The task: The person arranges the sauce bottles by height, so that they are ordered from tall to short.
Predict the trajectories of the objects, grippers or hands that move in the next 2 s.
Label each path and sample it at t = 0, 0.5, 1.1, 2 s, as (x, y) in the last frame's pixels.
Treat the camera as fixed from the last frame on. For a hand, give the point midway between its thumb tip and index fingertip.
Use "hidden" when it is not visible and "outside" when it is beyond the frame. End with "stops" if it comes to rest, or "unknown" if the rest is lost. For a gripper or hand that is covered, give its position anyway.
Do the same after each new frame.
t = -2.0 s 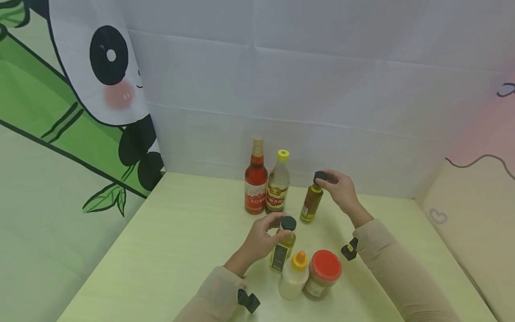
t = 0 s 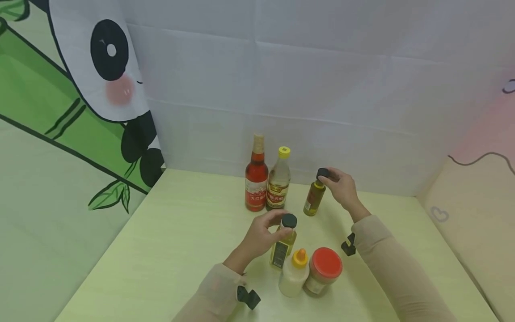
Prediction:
square yellow oil bottle with dark label: (283, 242) (284, 242) (288, 229) (292, 211)
left hand: (284, 221) (285, 220) (288, 204) (292, 185)

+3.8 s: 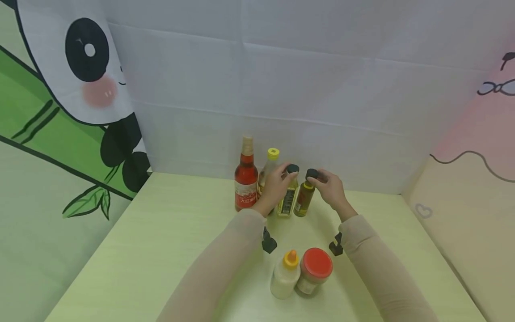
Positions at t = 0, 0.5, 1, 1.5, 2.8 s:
right hand: (304, 174) (303, 174) (304, 174) (304, 174) (312, 183)

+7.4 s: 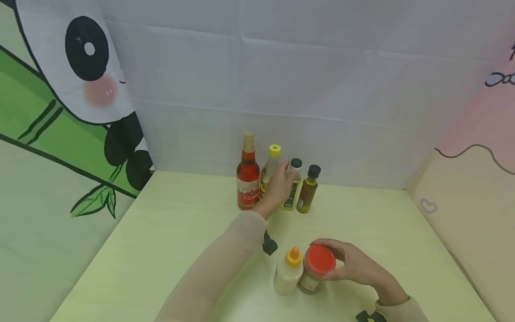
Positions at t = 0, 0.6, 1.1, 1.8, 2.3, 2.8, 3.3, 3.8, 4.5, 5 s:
left hand: (286, 165) (287, 174) (288, 183) (289, 202) (287, 214) (287, 227) (287, 237) (288, 250) (289, 258) (289, 257)

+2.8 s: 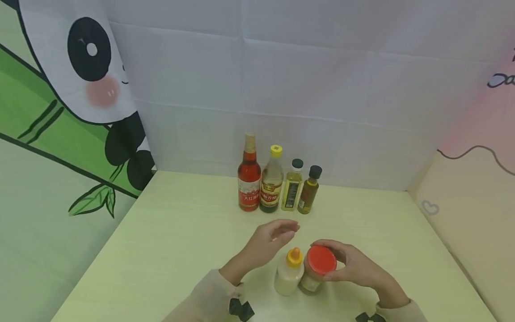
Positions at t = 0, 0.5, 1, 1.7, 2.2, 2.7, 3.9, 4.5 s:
white squeeze bottle with orange nozzle: (290, 273) (290, 273) (290, 273) (290, 273) (290, 273) (290, 268) (293, 238) (300, 230)
left hand: (289, 228) (288, 238) (290, 251) (291, 259) (291, 258) (291, 251) (293, 218) (300, 210)

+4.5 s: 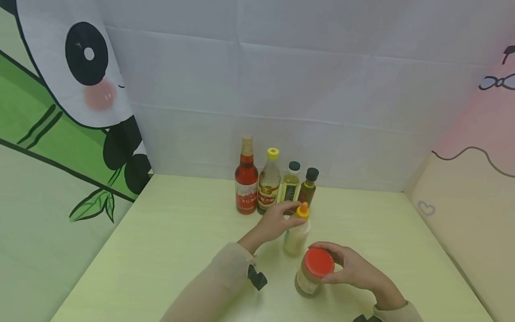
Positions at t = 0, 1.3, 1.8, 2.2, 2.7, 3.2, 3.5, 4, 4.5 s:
white squeeze bottle with orange nozzle: (297, 232) (316, 215) (319, 211) (321, 207) stops
brown sauce jar with red lid: (315, 272) (314, 272) (314, 271) (313, 271) (313, 271) (315, 273) (317, 273) (322, 268) (337, 245)
left hand: (297, 212) (317, 196) (320, 193) (321, 190) stops
right hand: (308, 260) (308, 259) (308, 259) (308, 259) (308, 261) (309, 262) (311, 262) (317, 255) (331, 234)

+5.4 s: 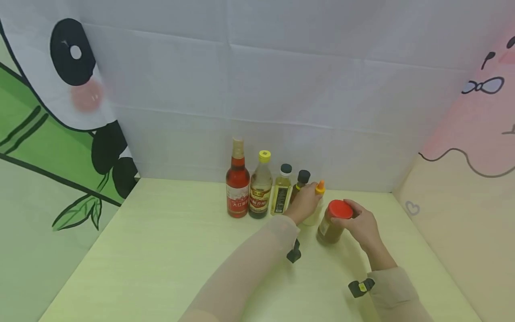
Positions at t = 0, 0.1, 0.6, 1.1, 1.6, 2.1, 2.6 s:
brown sauce jar with red lid: (335, 222) (334, 220) (336, 214) (333, 210) stops
right hand: (330, 207) (330, 206) (332, 201) (332, 197) stops

